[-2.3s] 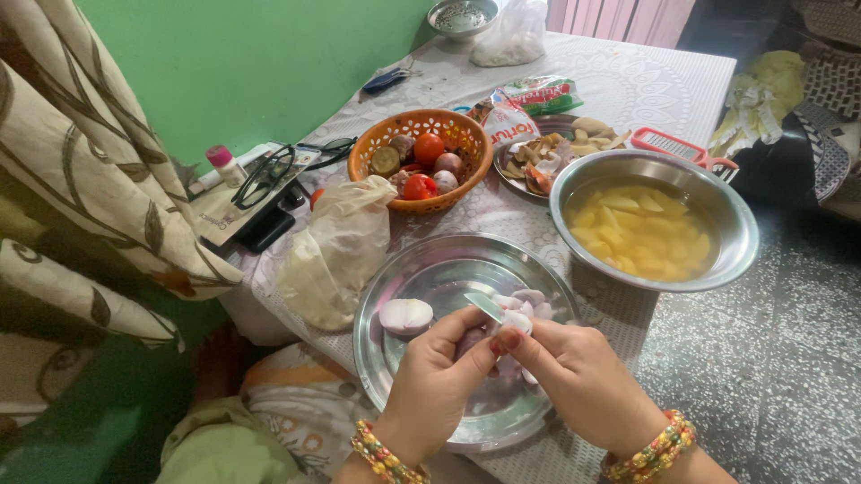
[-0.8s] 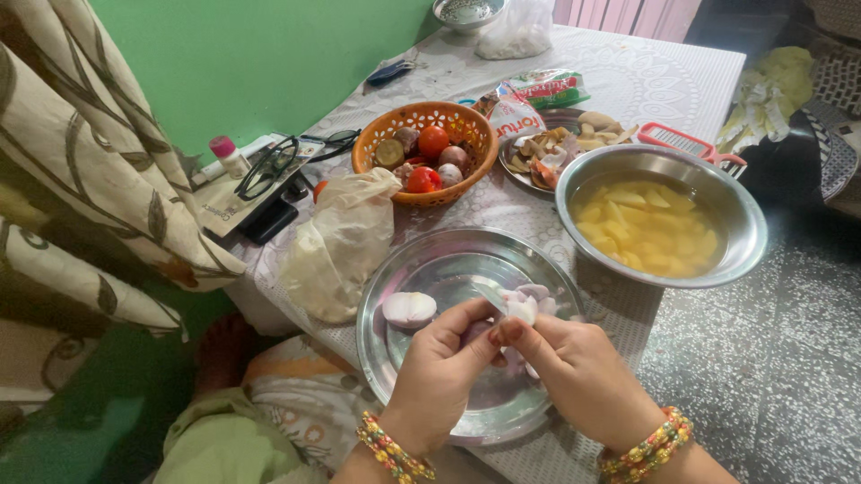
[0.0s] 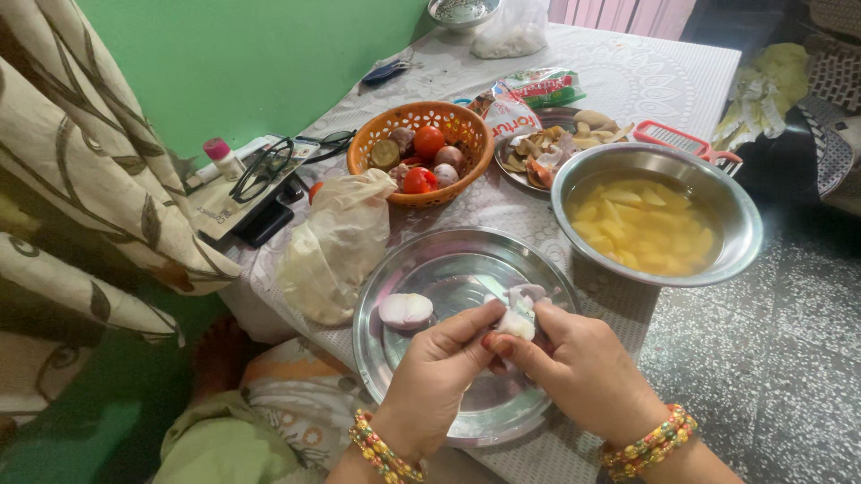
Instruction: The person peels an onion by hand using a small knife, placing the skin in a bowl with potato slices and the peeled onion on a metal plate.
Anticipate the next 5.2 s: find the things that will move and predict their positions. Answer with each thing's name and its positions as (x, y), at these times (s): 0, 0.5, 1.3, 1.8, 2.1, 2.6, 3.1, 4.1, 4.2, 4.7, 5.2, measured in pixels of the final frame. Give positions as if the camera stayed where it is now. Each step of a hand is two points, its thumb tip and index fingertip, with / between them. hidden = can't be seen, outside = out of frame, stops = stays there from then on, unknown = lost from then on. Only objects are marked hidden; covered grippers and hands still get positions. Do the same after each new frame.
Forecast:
small red-handled knife: (502, 292) (489, 308) (501, 296) (500, 293) (499, 299) (491, 313) (512, 299) (487, 315) (487, 316) (517, 301) (498, 300)
left hand: (493, 339)/(505, 311) (494, 334)/(511, 309) (486, 327)/(494, 300) (496, 339)/(509, 310) (495, 339)/(507, 314) (495, 331)/(512, 313) (497, 343)/(510, 315) (497, 335)/(512, 329) (499, 335)/(513, 327) (492, 342)/(508, 316) (490, 339)/(504, 322)
right hand: (496, 340)/(515, 340) (505, 340)/(495, 337) (499, 335)/(515, 330) (495, 342)/(506, 328) (500, 339)/(509, 341) (506, 339)/(500, 327) (500, 344)/(522, 319) (508, 340)/(500, 345) (509, 338)/(502, 348) (498, 349)/(523, 312) (504, 347)/(504, 336)

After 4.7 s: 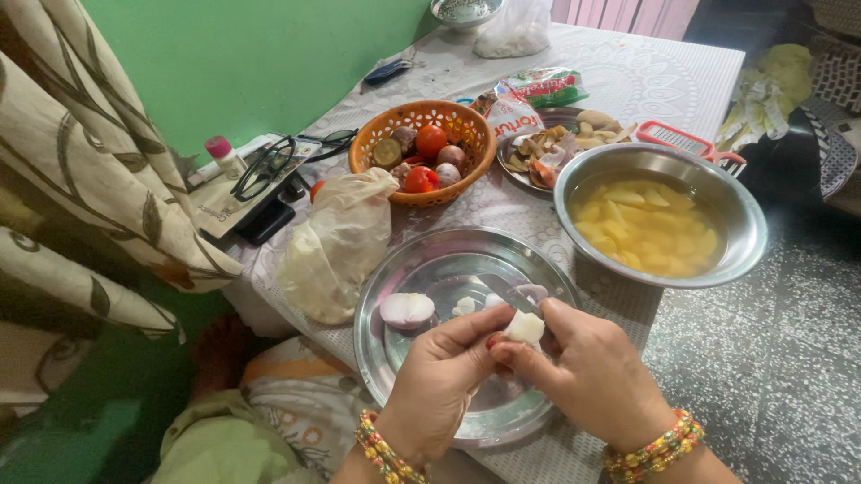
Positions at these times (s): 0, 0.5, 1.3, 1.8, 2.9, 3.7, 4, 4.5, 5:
small red-handled knife: (518, 300) (499, 299) (487, 310) (499, 302) (503, 307) (521, 299) (536, 298) (544, 308) (595, 279)
peeled onion piece: (523, 328) (519, 326) (522, 317) (524, 306) (511, 331) (493, 317) (499, 317) (505, 323) (490, 317)
left hand: (493, 342)/(509, 315) (491, 338)/(505, 321) (489, 334)/(498, 314) (489, 330)/(497, 314) (497, 330)/(498, 314) (479, 323)/(478, 307) (492, 329)/(490, 309) (495, 332)/(494, 313) (468, 319)/(474, 310)
right hand: (499, 349)/(524, 312) (505, 346)/(505, 335) (512, 339)/(497, 354) (527, 328)/(528, 367) (523, 318)/(502, 349) (530, 317)/(530, 340) (529, 319)/(534, 319) (517, 321)/(521, 333) (581, 299)/(592, 293)

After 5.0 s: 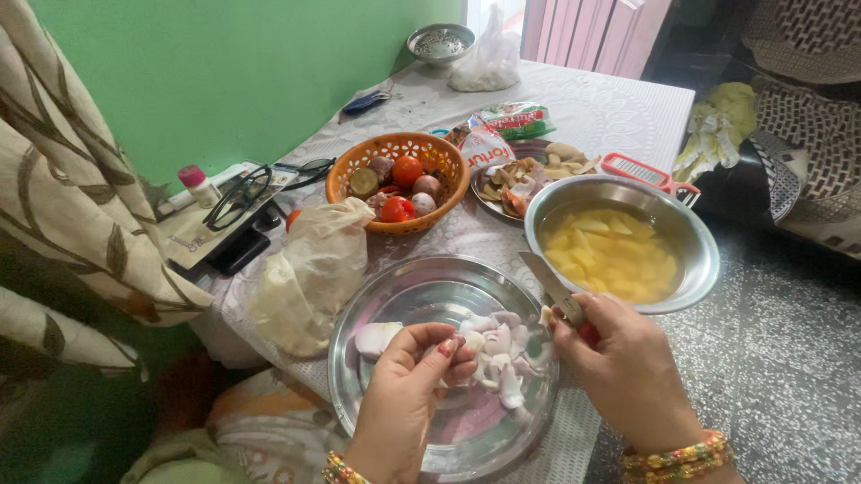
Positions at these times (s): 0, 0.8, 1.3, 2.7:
small red-handled knife: (568, 305) (546, 338) (527, 330) (527, 366)
peeled onion piece: (468, 344) (447, 349) (467, 346) (492, 349)
left hand: (446, 346)/(452, 337) (446, 361)/(456, 325) (443, 339)/(467, 333) (472, 352)/(490, 342)
right hand: (555, 326)/(565, 319) (545, 361)/(552, 330) (509, 351)/(525, 321) (486, 366)/(507, 366)

